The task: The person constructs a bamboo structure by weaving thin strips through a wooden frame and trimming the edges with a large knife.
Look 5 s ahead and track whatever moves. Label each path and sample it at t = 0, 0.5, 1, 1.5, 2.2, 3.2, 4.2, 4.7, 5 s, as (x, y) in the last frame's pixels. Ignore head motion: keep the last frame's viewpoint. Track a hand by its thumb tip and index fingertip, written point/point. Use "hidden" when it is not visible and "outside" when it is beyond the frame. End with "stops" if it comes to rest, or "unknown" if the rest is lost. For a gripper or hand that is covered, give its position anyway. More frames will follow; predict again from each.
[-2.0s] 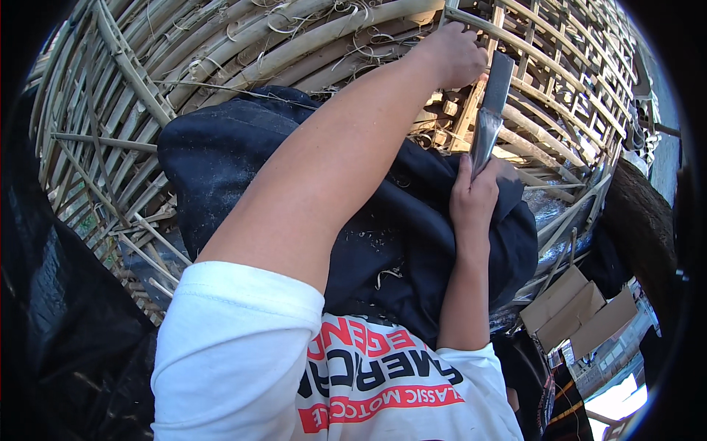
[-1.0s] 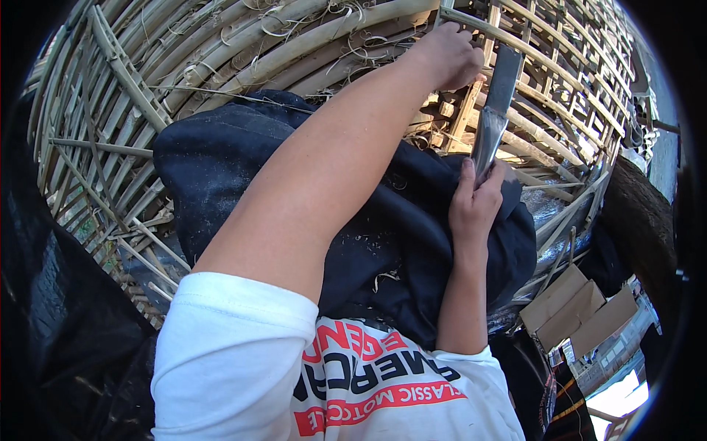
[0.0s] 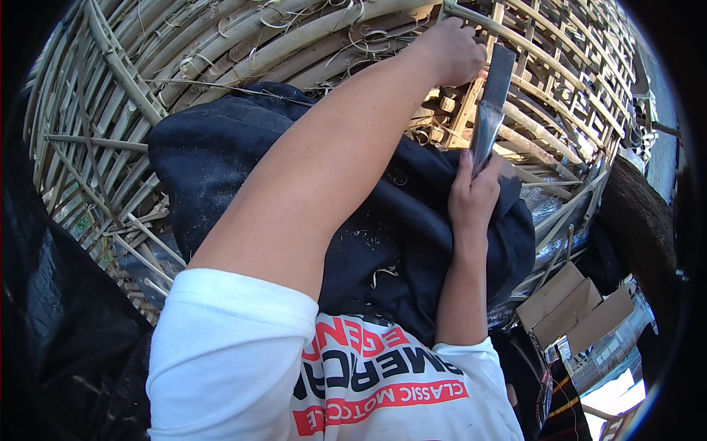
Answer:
large steel knife: (490, 109) (513, 115) (518, 118) (498, 111) (536, 132) (506, 114) (526, 121) (516, 114) (535, 130)
left hand: (484, 81)/(468, 61) (486, 79)/(471, 61) (485, 81)/(471, 61) (486, 80)/(469, 59) (489, 82)/(469, 62) (483, 80)/(468, 63) (482, 80)/(469, 65) (474, 67)/(466, 61) (475, 68)/(469, 62)
right hand: (466, 158)/(484, 155) (473, 157)/(488, 156) (477, 160)/(489, 161) (474, 157)/(486, 159) (486, 164)/(494, 165) (473, 159)/(488, 160) (478, 157)/(490, 159) stops

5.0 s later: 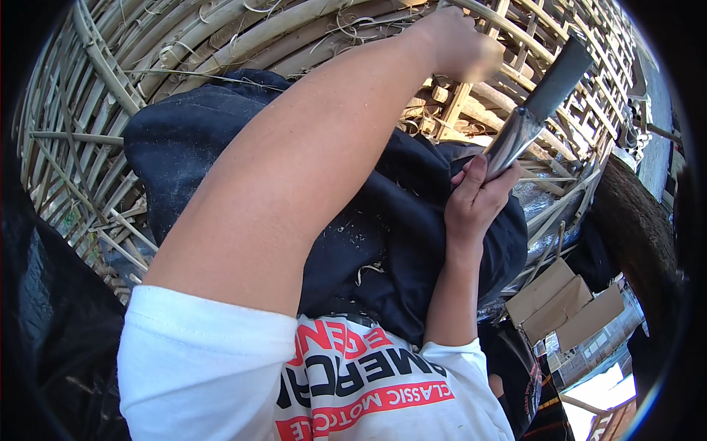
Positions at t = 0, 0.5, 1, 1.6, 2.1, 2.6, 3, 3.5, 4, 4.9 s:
large steel knife: (528, 116) (528, 113) (539, 43) (525, 37) (522, 115) (497, 125) (512, 132) (521, 142) (534, 153) (516, 138)
woven bamboo lattice panel: (548, 24) (548, 24) (596, 42) (576, 25) (549, 17) stops
left hand: (464, 50)/(457, 45) (472, 61)/(454, 45) (455, 63)/(442, 39) (495, 15)/outside (490, 20)/(503, 7) stops
right hand: (470, 144)/(483, 147) (484, 143)/(486, 142) (500, 61)/(515, 72) (486, 58)/(507, 68) (495, 156)/(511, 150) (488, 162)/(504, 152) (493, 170)/(513, 151) (496, 168)/(514, 154) (495, 173)/(518, 154) (491, 174)/(514, 155)

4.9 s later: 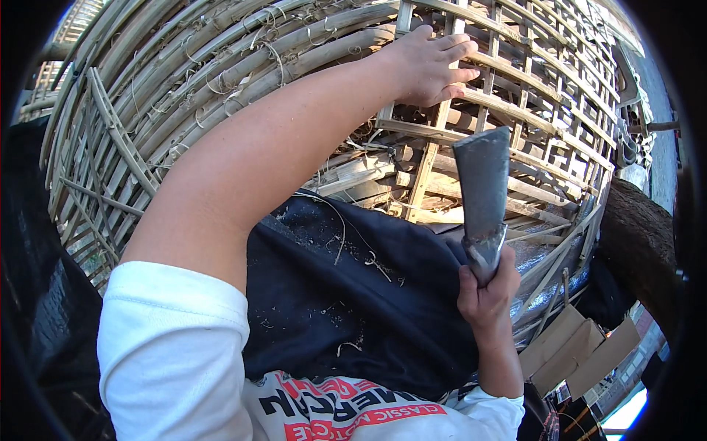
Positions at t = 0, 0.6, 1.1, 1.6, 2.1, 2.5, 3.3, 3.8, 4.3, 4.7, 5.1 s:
large steel knife: (484, 215) (467, 188) (462, 187) (472, 179) (470, 185) (464, 185) (470, 185) (513, 206) (502, 222) (503, 198) (491, 129)
right hand: (459, 255)/(483, 233) (465, 231)/(484, 221) (467, 227)/(486, 216) (468, 227)/(487, 216) (462, 234)/(486, 216) (461, 234)/(481, 222) (469, 228)/(489, 213) (472, 241)/(493, 224) (469, 239)/(490, 218) (476, 236)/(494, 220) (457, 166)/(464, 164)

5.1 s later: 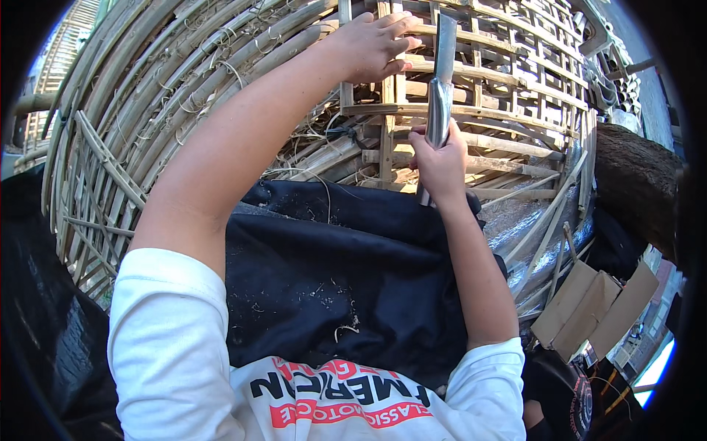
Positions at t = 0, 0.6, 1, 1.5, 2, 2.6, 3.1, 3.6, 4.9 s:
large steel knife: (441, 90) (449, 107) (459, 114) (425, 112) (437, 120) (440, 107) (442, 104) (442, 104) (437, 163)
woven bamboo lattice panel: (477, 42) (470, 48) (468, 40) (428, 24) (442, 39) (444, 43) (457, 41) (461, 42) (446, 29)
left hand: (405, 63)/(413, 40) (343, 94)/(318, 57) (352, 99)/(353, 97) (318, 86)/(324, 87) (335, 99)/(339, 97) (338, 101)/(336, 100) (399, 65)/(411, 43) (413, 73)/(438, 57) (417, 72)/(436, 58)
right hand: (415, 134)/(422, 131) (404, 120)/(417, 120) (414, 117)/(426, 124) (382, 132)/(400, 122) (396, 127)/(410, 128) (399, 115)/(411, 125) (397, 112)/(415, 129) (394, 114)/(415, 132) (430, 198)/(448, 173)

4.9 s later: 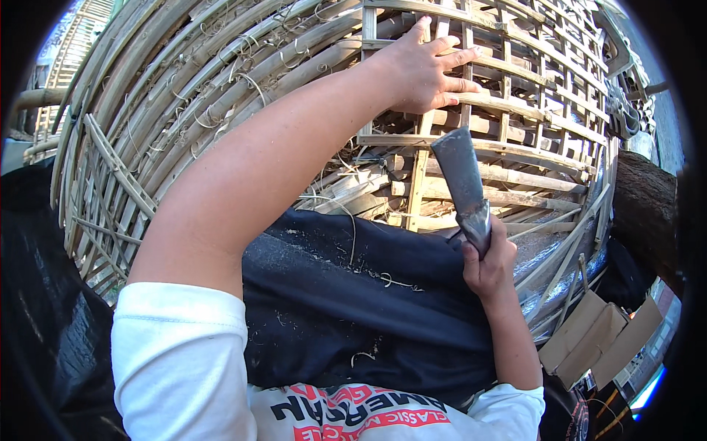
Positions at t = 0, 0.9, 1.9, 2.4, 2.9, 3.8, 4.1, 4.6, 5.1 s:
large steel knife: (468, 198) (443, 194) (455, 176) (473, 195) (458, 178) (527, 232) (524, 207) (465, 189) (518, 233)
right hand: (458, 235)/(479, 209) (454, 229)/(473, 207) (462, 216)/(483, 197) (463, 230)/(485, 208) (465, 218)/(485, 200) (473, 230)/(494, 211) (480, 241)/(503, 220) (470, 228)/(488, 215) (469, 237)/(489, 221)

